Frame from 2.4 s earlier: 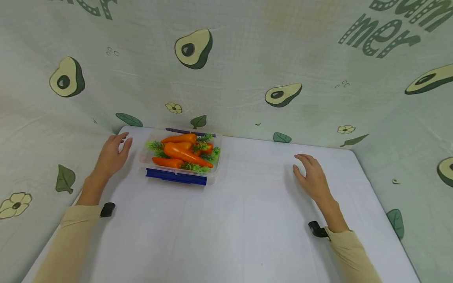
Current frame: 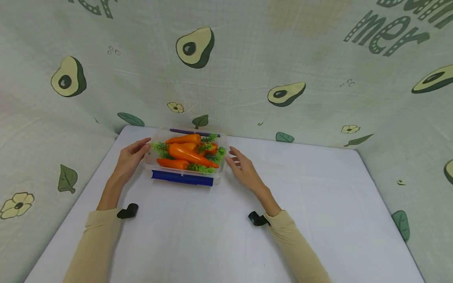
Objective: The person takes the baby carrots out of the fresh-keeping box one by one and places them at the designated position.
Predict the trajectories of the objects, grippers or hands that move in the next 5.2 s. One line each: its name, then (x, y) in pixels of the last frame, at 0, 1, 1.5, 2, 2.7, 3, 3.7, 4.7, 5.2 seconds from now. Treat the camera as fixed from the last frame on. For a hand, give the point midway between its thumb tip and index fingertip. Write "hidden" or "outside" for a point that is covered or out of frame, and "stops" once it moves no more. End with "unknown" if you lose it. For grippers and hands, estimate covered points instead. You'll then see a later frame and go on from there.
clear plastic box with blue latches: (187, 156) (190, 158) (193, 160) (199, 163) (208, 168) (212, 171) (222, 176) stops
left hand: (146, 142) (149, 146) (154, 149) (158, 152) (166, 158) (171, 159) (180, 166) (186, 152) (186, 152)
right hand: (228, 154) (230, 156) (235, 158) (241, 162) (251, 168) (255, 170) (266, 176) (248, 164) (222, 170)

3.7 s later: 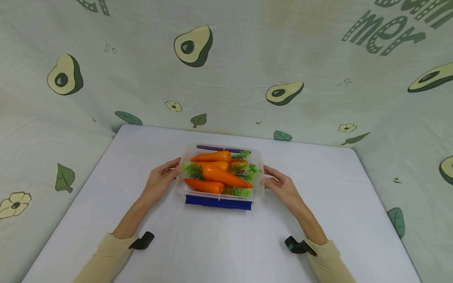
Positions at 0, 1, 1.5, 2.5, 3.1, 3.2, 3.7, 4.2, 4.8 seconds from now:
orange carrot with green top: (225, 177) (225, 177) (225, 177) (225, 174) (246, 160) (249, 158) (271, 155) (279, 161) (280, 168)
left hand: (178, 165) (184, 151) stops
right hand: (265, 175) (246, 163) (221, 169) (209, 172) (234, 148) (239, 146) (270, 141) (283, 148) (285, 156)

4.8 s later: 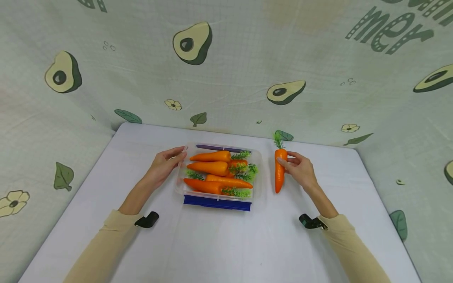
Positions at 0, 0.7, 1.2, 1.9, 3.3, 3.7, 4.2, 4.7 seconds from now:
right hand: (286, 156) (284, 160) (285, 161) (283, 154) (227, 168) (214, 180) (208, 186) (210, 190)

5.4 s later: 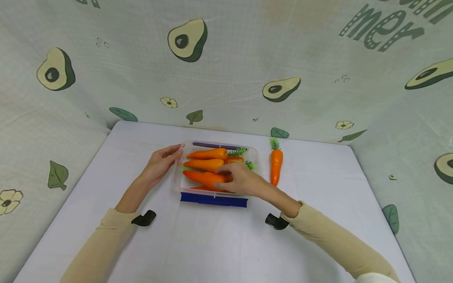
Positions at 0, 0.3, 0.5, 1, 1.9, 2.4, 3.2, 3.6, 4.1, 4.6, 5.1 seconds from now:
orange carrot with green top: (205, 178) (212, 173) (220, 169) (239, 158) (273, 154) (289, 155) (291, 163) stops
right hand: (213, 182) (223, 178) (230, 173) (251, 165) (283, 162) (299, 164) (301, 170) (300, 171) (303, 169) (300, 161) (284, 156)

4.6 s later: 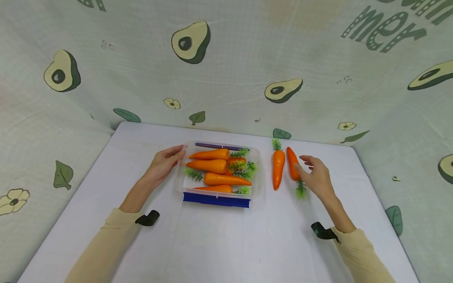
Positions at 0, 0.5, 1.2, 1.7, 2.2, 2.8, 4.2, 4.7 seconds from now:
light orange carrot with green top: (209, 166) (209, 166) (209, 166) (209, 166) (209, 166) (207, 165) (225, 160) (239, 151)
right hand: (302, 162) (286, 156) (256, 153) (234, 156) (218, 163) (212, 170) (233, 163) (249, 159)

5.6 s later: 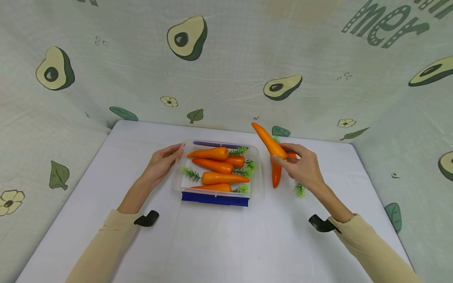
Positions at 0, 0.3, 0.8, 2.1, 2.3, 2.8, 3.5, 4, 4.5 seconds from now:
light orange carrot with green top: (270, 141) (282, 142) (302, 146) (306, 164) stops
right hand: (280, 153) (292, 153) (310, 157) (315, 172) (315, 172) (314, 169) (294, 159) (271, 159) (251, 162)

